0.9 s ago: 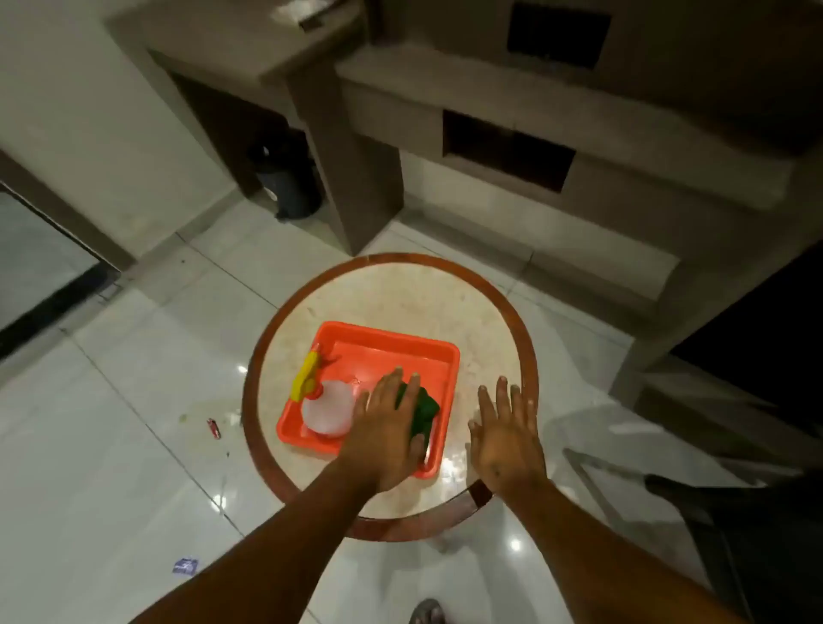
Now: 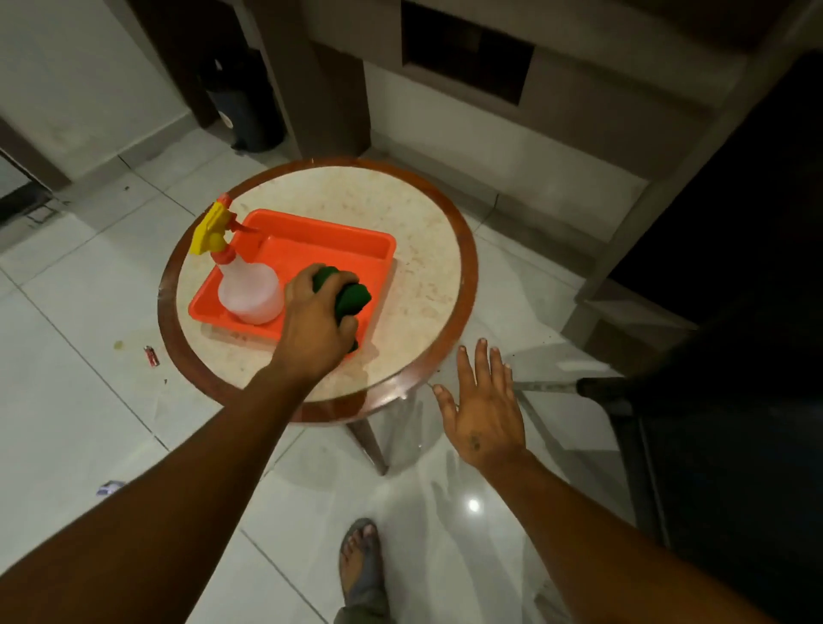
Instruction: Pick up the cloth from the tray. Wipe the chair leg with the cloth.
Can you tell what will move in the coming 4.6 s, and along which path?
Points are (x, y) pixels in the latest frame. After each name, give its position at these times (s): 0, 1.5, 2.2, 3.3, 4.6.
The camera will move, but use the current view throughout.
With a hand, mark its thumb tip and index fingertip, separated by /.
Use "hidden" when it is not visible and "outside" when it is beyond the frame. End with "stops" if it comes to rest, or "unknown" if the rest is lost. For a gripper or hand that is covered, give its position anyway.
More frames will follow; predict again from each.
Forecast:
green cloth: (345, 296) outside outside outside (556, 391)
left hand: (346, 325)/(351, 286) (606, 623)/outside (569, 611)/(569, 602) outside (546, 365)/(546, 367)
right hand: (440, 384)/(464, 347) (632, 594)/(660, 529) (633, 595)/(659, 530) (631, 592)/(655, 529) (641, 422)/(654, 394)

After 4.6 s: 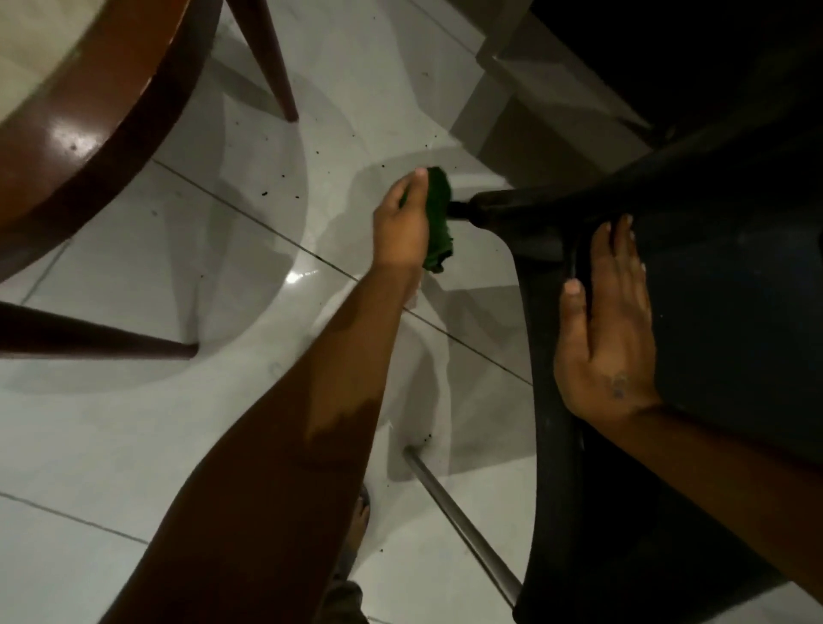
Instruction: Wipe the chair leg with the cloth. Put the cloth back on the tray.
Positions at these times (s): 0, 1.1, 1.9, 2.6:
green cloth: (437, 220) (427, 207) (463, 206) hidden
left hand: (422, 173)/(423, 177) (404, 185)/(410, 184) (450, 163)/(453, 174) unknown
right hand: (580, 277)/(607, 221) (539, 303)/(603, 217) (544, 300)/(607, 224) (190, 162)/(320, 87)

